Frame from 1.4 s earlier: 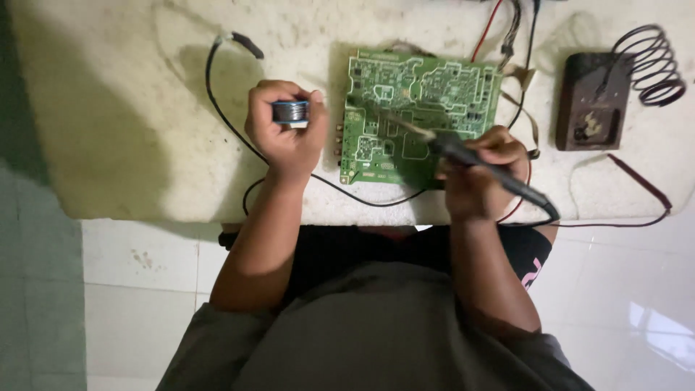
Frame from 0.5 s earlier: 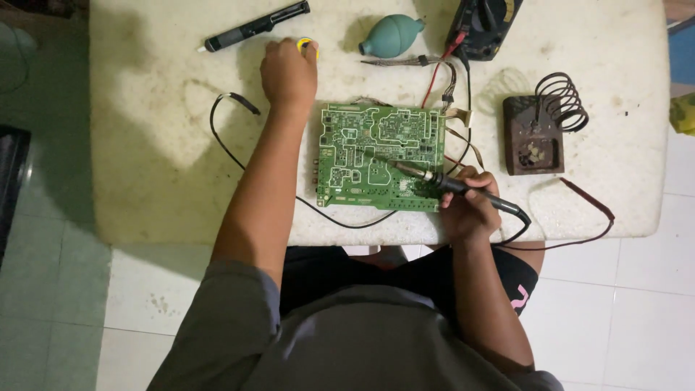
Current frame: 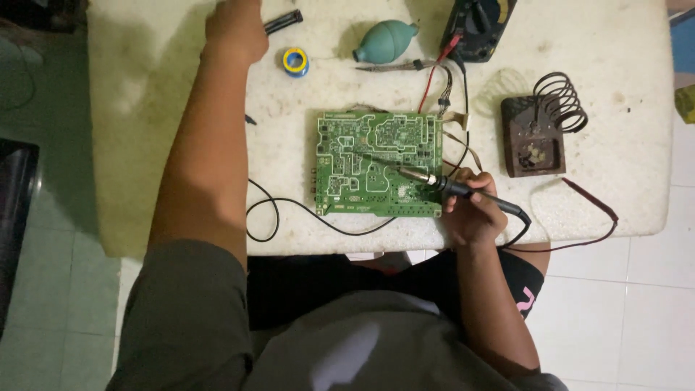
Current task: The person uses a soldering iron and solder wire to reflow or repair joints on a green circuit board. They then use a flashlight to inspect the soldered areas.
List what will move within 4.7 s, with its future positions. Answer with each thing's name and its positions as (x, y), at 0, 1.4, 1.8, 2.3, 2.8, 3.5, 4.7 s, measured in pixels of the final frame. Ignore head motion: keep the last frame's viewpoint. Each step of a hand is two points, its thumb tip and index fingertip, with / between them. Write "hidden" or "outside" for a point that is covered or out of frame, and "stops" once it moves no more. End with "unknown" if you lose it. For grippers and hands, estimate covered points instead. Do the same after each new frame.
black desoldering pump: (267, 27) (233, 196) (234, 193) (225, 190) (211, 202) (218, 180) (292, 31)
black-handled soldering iron: (452, 187) (451, 184) (450, 183) (450, 182) (452, 184) (450, 182) (442, 159)
left hand: (252, 32)/(256, 17) (254, 159)/(199, 147) (261, 156)/(203, 143) (253, 154)/(216, 148) (232, 169)/(209, 186) (224, 162)/(201, 140) (330, 78)/(318, 74)
right hand: (472, 198)/(471, 187) (473, 193)/(472, 187) (472, 194)/(471, 187) (474, 193)/(472, 185) (475, 193)/(473, 187) (474, 192)/(472, 184) (445, 162)/(457, 164)

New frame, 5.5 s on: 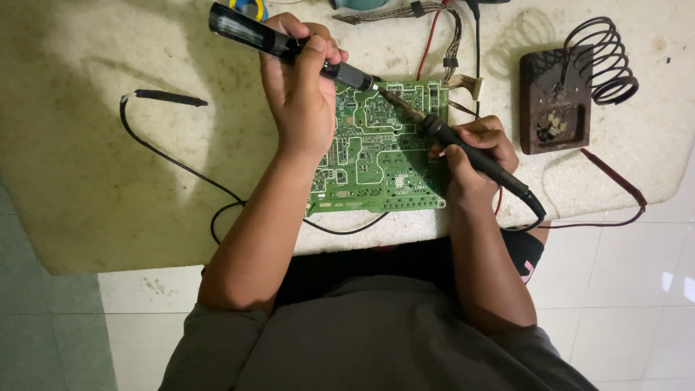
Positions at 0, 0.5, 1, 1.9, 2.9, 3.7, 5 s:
black desoldering pump: (292, 50) (174, 119) (174, 190) (175, 170) (295, 79) (340, 58) (191, 204)
black-handled soldering iron: (450, 138) (453, 142) (456, 145) (457, 146) (472, 151) (474, 150) (487, 150)
left hand: (319, 45)/(305, 38) (209, 125)/(187, 106) (87, 241)/(196, 195) (146, 177)/(169, 148) (320, 81)/(318, 67) (369, 63)/(367, 55) (173, 205)/(179, 186)
right hand: (451, 142)/(464, 146) (455, 145)/(466, 148) (456, 153)/(470, 151) (458, 155)/(472, 154) (477, 157)/(485, 162) (477, 157)/(486, 159) (489, 155)/(498, 154)

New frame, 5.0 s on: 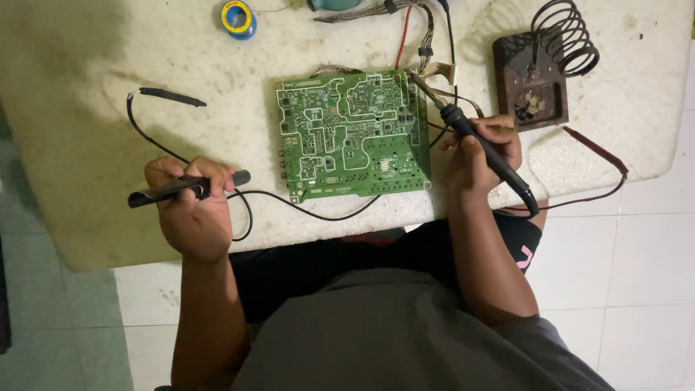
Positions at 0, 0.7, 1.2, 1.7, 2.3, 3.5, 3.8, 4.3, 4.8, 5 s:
black desoldering pump: (189, 189) (168, 200) (218, 150) (322, 84) (344, 73) (182, 190) (192, 179) (177, 176) (153, 186) (164, 170)
black-handled soldering iron: (465, 129) (467, 148) (459, 142) (460, 141) (460, 141) (475, 143) (475, 143) (476, 145) (468, 158) (467, 157)
left hand: (172, 188)/(179, 174) (191, 187)/(181, 189) (234, 148)/(231, 136) (347, 85)/(346, 74) (367, 73)/(365, 64) (124, 238)/(200, 197) (144, 200)/(208, 158) (175, 180)/(178, 165) (172, 179)/(162, 172) (185, 168)/(169, 153)
right hand: (467, 134)/(477, 133) (466, 151)/(476, 153) (461, 146)/(470, 153) (461, 144)/(471, 153) (461, 144)/(473, 153) (481, 151)/(485, 151) (477, 148)/(487, 151) (481, 152)/(485, 151) (473, 161)/(476, 165) (470, 158)/(474, 166)

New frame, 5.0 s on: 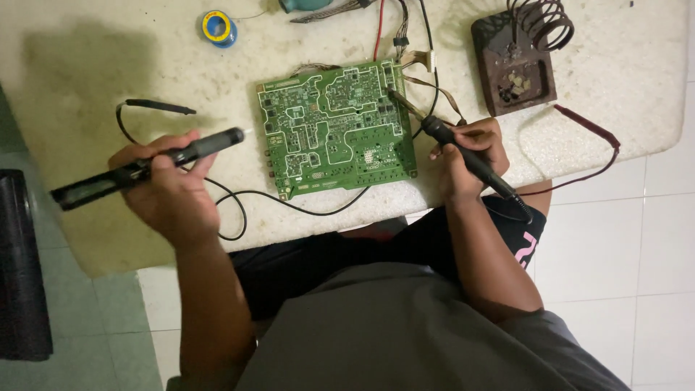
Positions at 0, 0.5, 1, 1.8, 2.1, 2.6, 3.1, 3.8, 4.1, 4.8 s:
black desoldering pump: (149, 168) (287, 103) (309, 88) (286, 98) (154, 183) (170, 189) (162, 199) (186, 180) (191, 174) (151, 183)
black-handled soldering iron: (448, 139) (444, 142) (444, 142) (455, 137) (471, 126) (476, 123) (478, 118) stops
left hand: (170, 167)/(151, 152) (312, 95)/(300, 92) (332, 84)/(325, 75) (305, 89)/(297, 83) (149, 172)/(137, 174) (164, 180)/(158, 181) (141, 219)/(175, 186) (163, 193)/(187, 154) (194, 172)/(168, 154) (166, 175)/(147, 172)
right hand: (451, 140)/(457, 147) (444, 142)/(454, 144) (444, 145)/(455, 150) (454, 143)/(461, 144) (504, 133)/(491, 132) (520, 127)/(494, 124) (516, 124)/(499, 117) (512, 122)/(496, 117) (514, 121)/(498, 114) (506, 125)/(494, 118)

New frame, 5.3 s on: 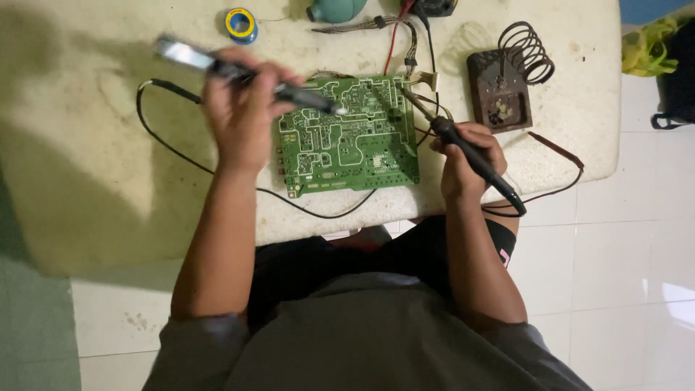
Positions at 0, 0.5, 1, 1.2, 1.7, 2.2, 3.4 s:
black desoldering pump: (249, 76) (293, 50) (301, 54) (303, 57) (309, 60) (276, 43) (190, 159)
black-handled soldering iron: (456, 141) (439, 143) (433, 137) (432, 136) (433, 138) (442, 137) (440, 140)
left hand: (264, 70)/(256, 64) (315, 56)/(309, 44) (321, 59)/(317, 48) (326, 61)/(320, 50) (332, 68)/(325, 55) (293, 46)/(288, 35) (152, 169)/(210, 143)
right hand: (451, 149)/(462, 137) (442, 145)/(449, 148) (435, 138)/(442, 144) (434, 137)/(442, 144) (436, 138)/(443, 144) (446, 141)/(452, 143) (444, 144)/(452, 146)

